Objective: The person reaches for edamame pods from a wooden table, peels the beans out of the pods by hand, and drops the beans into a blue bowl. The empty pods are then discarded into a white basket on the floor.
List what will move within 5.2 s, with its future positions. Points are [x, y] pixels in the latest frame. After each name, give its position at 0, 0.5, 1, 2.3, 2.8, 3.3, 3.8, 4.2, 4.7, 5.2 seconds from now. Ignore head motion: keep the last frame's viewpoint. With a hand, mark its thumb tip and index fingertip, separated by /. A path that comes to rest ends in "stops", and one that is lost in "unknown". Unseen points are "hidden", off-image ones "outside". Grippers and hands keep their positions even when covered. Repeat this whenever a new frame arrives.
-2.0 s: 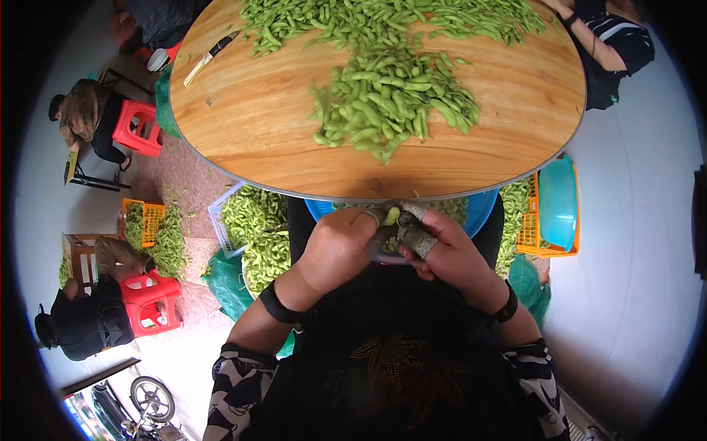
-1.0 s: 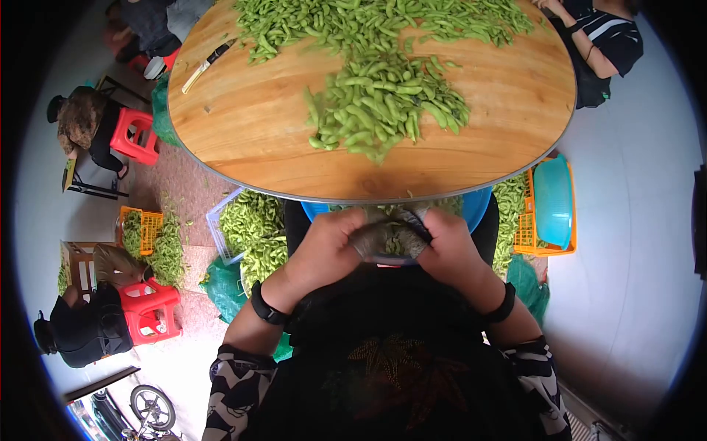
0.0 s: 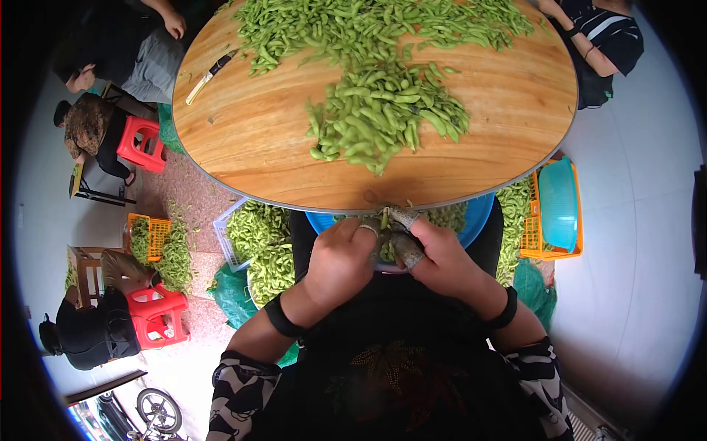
green edamame pod: hidden hidden hidden [360, 188] [373, 206] [377, 217] [379, 210] [392, 223] [325, 233] hidden
green edamame pod: hidden hidden hidden [386, 160] [386, 160] [386, 160] [386, 160] [386, 160] [386, 160] [400, 174]
left hand: [374, 241]/[368, 238] [386, 237]/[385, 229] [380, 240]/[385, 244] [357, 218]/[361, 195] [366, 222]/[370, 208] [369, 232]/[369, 223] [371, 219]/[366, 210] [385, 243]/[385, 243] [321, 256]/[330, 233] [346, 248]/[353, 234]
right hand: [402, 245]/[388, 214] [404, 243]/[390, 232] [403, 234]/[403, 223] [375, 201]/[377, 185] [395, 237]/[378, 195] [396, 236]/[372, 213] [399, 234]/[381, 206] [403, 232]/[402, 208] [398, 220]/[410, 195] [404, 198]/[421, 180]

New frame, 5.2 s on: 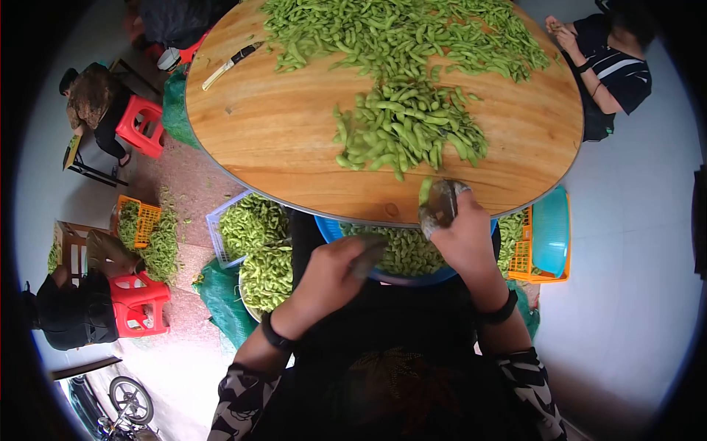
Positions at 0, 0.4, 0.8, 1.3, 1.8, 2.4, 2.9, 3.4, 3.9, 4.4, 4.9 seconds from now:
green edamame pod: [425, 192] [411, 228] [409, 243] [410, 250] [421, 238] [415, 237] [422, 255] [386, 246] [413, 243] [294, 252] hidden
left hand: [368, 258]/[376, 245] [409, 249]/[411, 234] [409, 260]/[410, 244] [408, 267]/[399, 268] [412, 262]/[405, 258] [407, 254]/[401, 253] [404, 276]/[408, 269] [383, 256]/[373, 258] [409, 267]/[418, 271] [286, 263]/[276, 270] [396, 211]/[390, 201]
right hand: [428, 214]/[445, 199] [436, 250]/[435, 236] [431, 270]/[424, 263] [431, 262]/[416, 257] [436, 255]/[423, 247] [439, 259]/[424, 244] [423, 267]/[432, 245] [439, 262]/[441, 246] [424, 249]/[414, 248] [427, 187]/[435, 172] [428, 212]/[433, 197]

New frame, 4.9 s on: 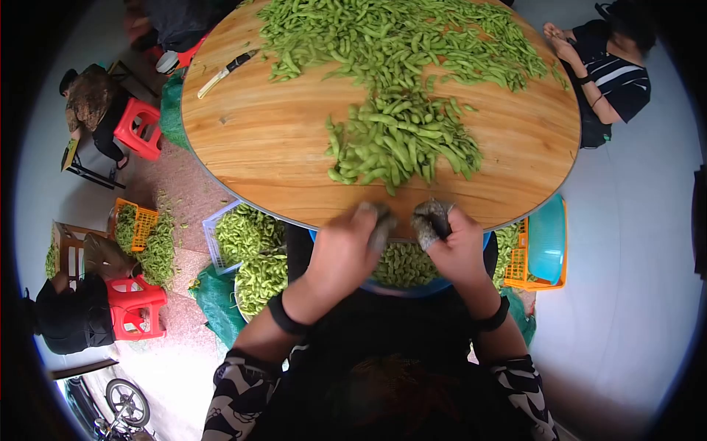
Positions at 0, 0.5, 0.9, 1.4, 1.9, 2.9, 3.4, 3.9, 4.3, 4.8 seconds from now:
green edamame pod: hidden [401, 143] [412, 251] [406, 245] [397, 252] [401, 273] [392, 275] [305, 257] hidden hidden
left hand: [387, 228]/[381, 218] [401, 154]/[385, 148] [408, 265]/[411, 247] [398, 263]/[403, 251] [385, 262]/[395, 255] [388, 290]/[393, 287] [388, 291]/[387, 284] [298, 272]/[298, 274] [284, 287]/[272, 275] [373, 279]/[378, 276]
right hand: [419, 228]/[425, 213] [423, 260]/[424, 243] [426, 247]/[420, 240] [423, 269]/[415, 239] [414, 258]/[391, 248] [403, 279]/[412, 264] [400, 279]/[410, 265] [408, 268]/[409, 258] [387, 270]/[390, 264] [395, 277]/[395, 272]

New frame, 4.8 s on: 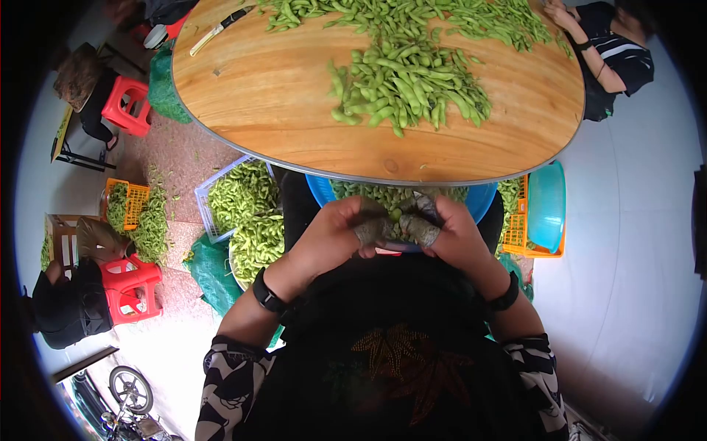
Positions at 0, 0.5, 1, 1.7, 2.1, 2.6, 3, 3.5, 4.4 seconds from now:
green edamame pod: [395, 216] [396, 216] [401, 209] [416, 180] [420, 194] hidden hidden hidden hidden
green edamame pod: hidden hidden hidden hidden hidden [402, 102] [396, 155] [408, 159] [409, 185]
left hand: [383, 224]/[387, 222] [386, 238]/[397, 226] [388, 210]/[387, 225] [416, 190]/[408, 194] [407, 213]/[415, 205] [273, 252]/[259, 236] [372, 157]/[370, 141] [400, 180]/[406, 165] [416, 202]/[413, 199]
right hand: [407, 221]/[407, 217] [417, 248]/[399, 221] [417, 225]/[401, 219] [435, 212]/[417, 189] [430, 207]/[437, 182] [407, 129]/[409, 110] [418, 163]/[421, 143] [430, 202]/[418, 190] [438, 222]/[416, 191]

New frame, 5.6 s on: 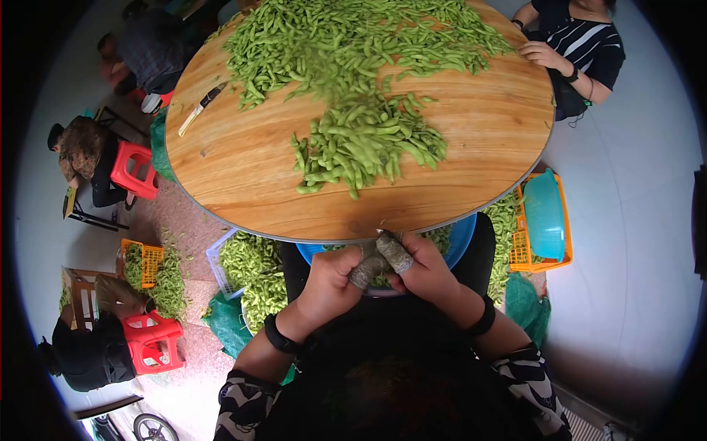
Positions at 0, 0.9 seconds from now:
left hand: [372, 268]/[377, 263] [363, 250]/[369, 256]

